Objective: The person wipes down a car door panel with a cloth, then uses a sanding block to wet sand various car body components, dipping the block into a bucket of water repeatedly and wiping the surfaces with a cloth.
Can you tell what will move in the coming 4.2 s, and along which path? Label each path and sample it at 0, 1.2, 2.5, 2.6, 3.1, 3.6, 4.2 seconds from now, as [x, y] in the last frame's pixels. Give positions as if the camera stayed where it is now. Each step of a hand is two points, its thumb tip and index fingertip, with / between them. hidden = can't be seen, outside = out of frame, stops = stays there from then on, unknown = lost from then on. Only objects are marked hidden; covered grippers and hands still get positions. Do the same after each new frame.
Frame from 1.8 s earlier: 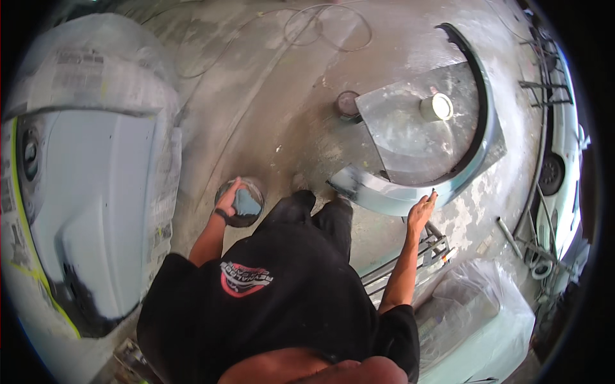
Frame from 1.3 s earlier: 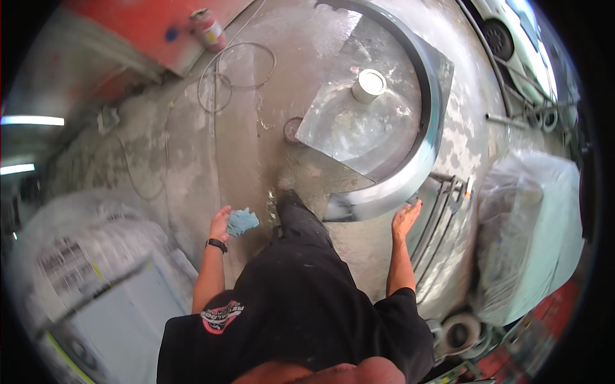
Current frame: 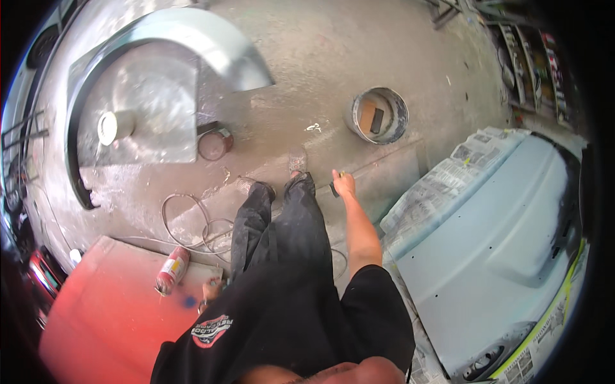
light blue cloth: hidden hidden [256, 302] [248, 295] [204, 287] [151, 261] [93, 221]
gray water bucket: [379, 115] [379, 115] [280, 169] [253, 185] [162, 209] [155, 164] [171, 182]
sanding block wrapped in gray-green sandpaper: [334, 188] [364, 108] [325, 204] [297, 215] [174, 211] hidden hidden
left hand: [224, 279]/[218, 277] [231, 296]/[226, 295] [250, 292]/[247, 295] [244, 289]/[243, 291] [198, 285]/[198, 284] [184, 295]/[183, 294] [84, 216]/[89, 215]
right hand: [338, 170]/[344, 178] [351, 108]/[353, 106] [304, 192]/[315, 187] [276, 203]/[287, 198] [155, 205]/[169, 203] [143, 192]/[153, 189] [170, 155]/[175, 150]

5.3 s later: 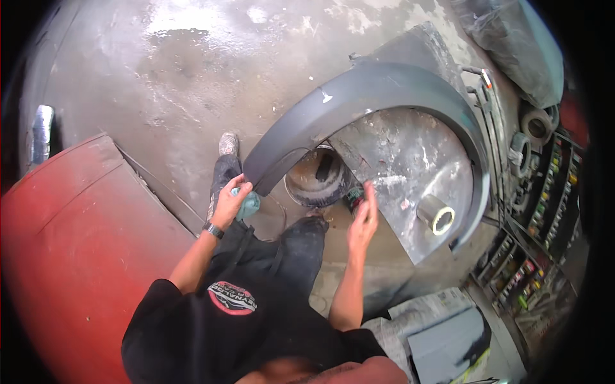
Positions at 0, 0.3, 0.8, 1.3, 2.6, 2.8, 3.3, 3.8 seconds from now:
light blue cloth: [248, 204] [249, 204] [240, 208] [235, 209] [251, 207] [252, 205] [267, 237] [273, 222]
curved gray fender flare: [404, 86] [406, 87] [417, 86] [436, 96] [381, 84] [386, 86] [378, 91] [378, 91]
sanding block wrapped in gray-green sandpaper: [362, 197] [333, 128] [351, 106] [434, 96] [327, 130] [324, 132] [322, 211] hidden
left hand: [251, 183]/[249, 174] [250, 185]/[248, 178] [234, 189]/[234, 183] [228, 185]/[234, 181] [239, 183]/[248, 182] [240, 181]/[251, 179] [272, 215]/[275, 215] [268, 218]/[265, 224]
right hand: [359, 203]/[361, 188] [323, 146]/[329, 118] [343, 121]/[357, 93] [436, 100]/[447, 94] [329, 151]/[326, 121] [314, 159]/[315, 130] [318, 205]/[311, 203] [301, 166]/[304, 165]

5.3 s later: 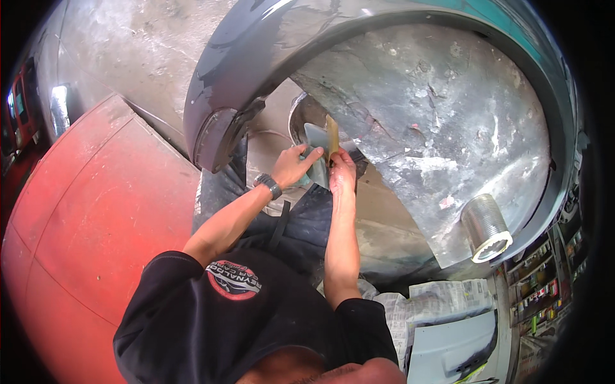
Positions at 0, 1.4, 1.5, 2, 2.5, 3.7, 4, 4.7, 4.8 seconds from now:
light blue cloth: [304, 177] [221, 169] [221, 167] [225, 170] [229, 169] [240, 176] [237, 182] [242, 179] [250, 175]
curved gray fender flare: [423, 8] [492, 24] [501, 33] [502, 34] [491, 27] [435, 8] [427, 4] [404, 16] [411, 14]
sanding block wrapped in gray-green sandpaper: [315, 149] hidden hidden hidden hidden [214, 145] [211, 150] [221, 150] [228, 145]
tan sanding pad: [332, 136] [516, 49] [552, 116] [560, 121] [557, 110] [488, 1] outside [276, 63] [333, 0]
left hand: [318, 152]/[309, 156] [194, 154]/[221, 152] [191, 149]/[221, 149] [194, 149]/[218, 145] [199, 145]/[225, 138] [212, 151]/[226, 140] [210, 154]/[224, 142] [217, 151]/[237, 150] [228, 149]/[248, 158]
right hand: [333, 150]/[333, 146] [504, 46]/[533, 48] [549, 100]/[563, 108] [561, 108]/[564, 110] [564, 108]/[564, 110] outside outside [250, 65]/[253, 40] [277, 30]/[286, 6]

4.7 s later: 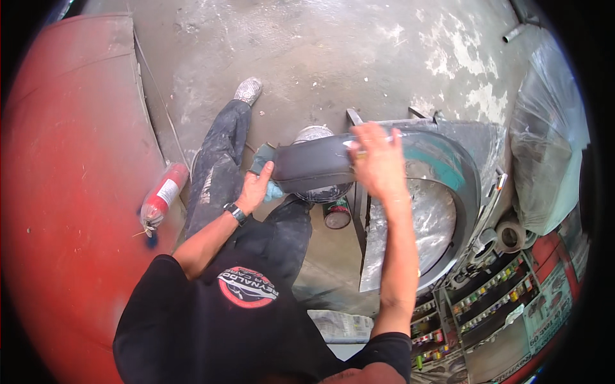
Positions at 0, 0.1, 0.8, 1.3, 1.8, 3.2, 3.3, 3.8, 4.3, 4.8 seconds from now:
light blue cloth: [273, 191] [276, 190] [280, 193] [279, 191] [277, 188] [261, 179] [260, 179] [264, 177] [261, 174] [254, 167]
curved gray fender flare: [423, 154] [425, 153] [411, 157] [416, 154] [413, 151] [444, 157] [437, 150] [439, 151] [441, 153] [444, 163]
sanding block wrapped in gray-green sandpaper: [263, 158] [266, 156] [271, 158] [270, 157] [264, 160] [251, 146] [247, 145] [247, 143] [241, 141] [235, 136]
tan sanding pad: [365, 144] [414, 142] [301, 167] [376, 150] [355, 150] [441, 167] [383, 148] [384, 138] [466, 216] [459, 239]
left hand: [268, 160]/[272, 165] [272, 162]/[274, 174] [276, 164]/[278, 172] [276, 161]/[277, 174] [260, 158]/[269, 158] [246, 145]/[260, 142] [245, 146]/[257, 143] [246, 142]/[260, 143] [246, 139]/[262, 140] [243, 132]/[255, 131]
right hand: [364, 143]/[371, 128] [390, 140]/[398, 127] [297, 170]/[305, 143] [345, 151]/[356, 130] [322, 171]/[331, 140] [424, 158]/[445, 152] [360, 164]/[385, 145] [397, 151]/[412, 136] [473, 209]/[474, 210] [467, 231]/[468, 236]

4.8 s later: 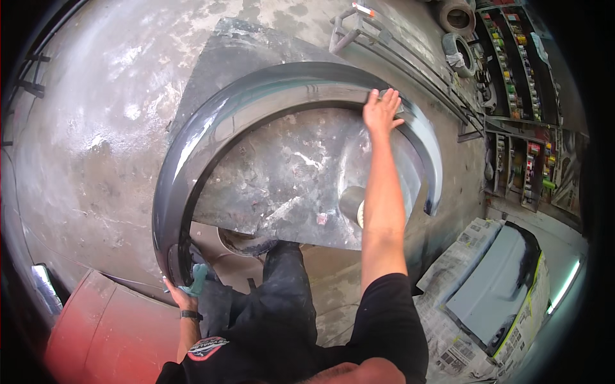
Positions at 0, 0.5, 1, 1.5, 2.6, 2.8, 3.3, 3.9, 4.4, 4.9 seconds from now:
light blue cloth: [197, 280] [197, 279] [201, 278] [205, 282] [196, 310] [231, 299] [266, 272] [265, 301] [255, 261] [264, 276]
curved gray fender flare: [293, 85] [302, 84] [261, 101] [240, 119] [267, 75] stops
sanding block wrapped in gray-green sandpaper: [166, 281] [169, 281] [171, 281] [180, 275] [171, 302] [206, 278] hidden hidden hidden hidden
tan sanding pad: [382, 99] [405, 103] [311, 70] [167, 243] [233, 243] hidden hidden hidden hidden hidden
left hand: [164, 276]/[175, 265] [163, 275]/[174, 263] [168, 277]/[178, 265] [176, 275]/[191, 269] [164, 308]/[178, 299] [200, 284]/[215, 276] [252, 266]/[263, 254] [279, 318]/[279, 307] [254, 260]/[250, 254] [258, 268]/[278, 256]
right hand: [365, 87]/[383, 84] [396, 92]/[403, 93] [291, 71]/[301, 62] [177, 257]/[161, 237] [235, 288]/[237, 264] [235, 311]/[232, 283] [260, 286]/[266, 271] [272, 304]/[257, 301] [260, 264]/[261, 261] [251, 285]/[258, 290]

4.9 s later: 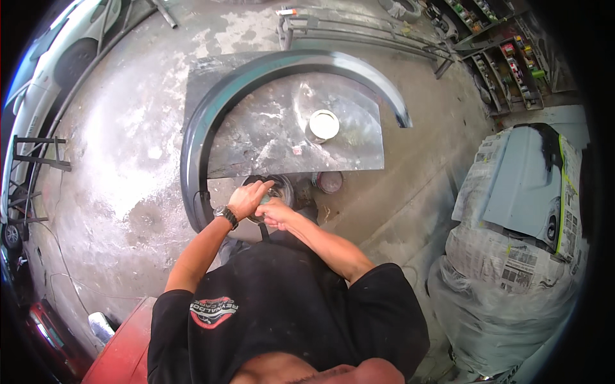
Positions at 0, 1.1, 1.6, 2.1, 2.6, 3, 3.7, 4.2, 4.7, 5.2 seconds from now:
light blue cloth: [265, 202] [248, 171] [299, 166] [226, 213] [176, 178] [193, 191] [199, 127] [193, 186] [197, 150] [268, 68]
curved gray fender flare: [274, 64] [274, 64] [274, 64] [274, 64] [274, 64] [211, 134] [213, 130] [210, 136] [203, 145] [191, 140]
left hand: [261, 198]/[270, 181] [239, 198]/[221, 167] [279, 175]/[268, 170] [261, 195]/[253, 176] [198, 243]/[217, 229] [203, 244]/[221, 224] [200, 242]/[219, 228] [202, 246]/[220, 237] [197, 262]/[210, 256] [190, 271]/[204, 260]
right hand: [257, 211]/[263, 214] [266, 150]/[271, 154] [355, 94]/[348, 85] [287, 171]/[261, 174] [177, 173]/[174, 168] [199, 210]/[188, 199] [203, 130]/[194, 120] [198, 194]/[184, 186] [190, 148]/[191, 138] [261, 66]/[268, 60]

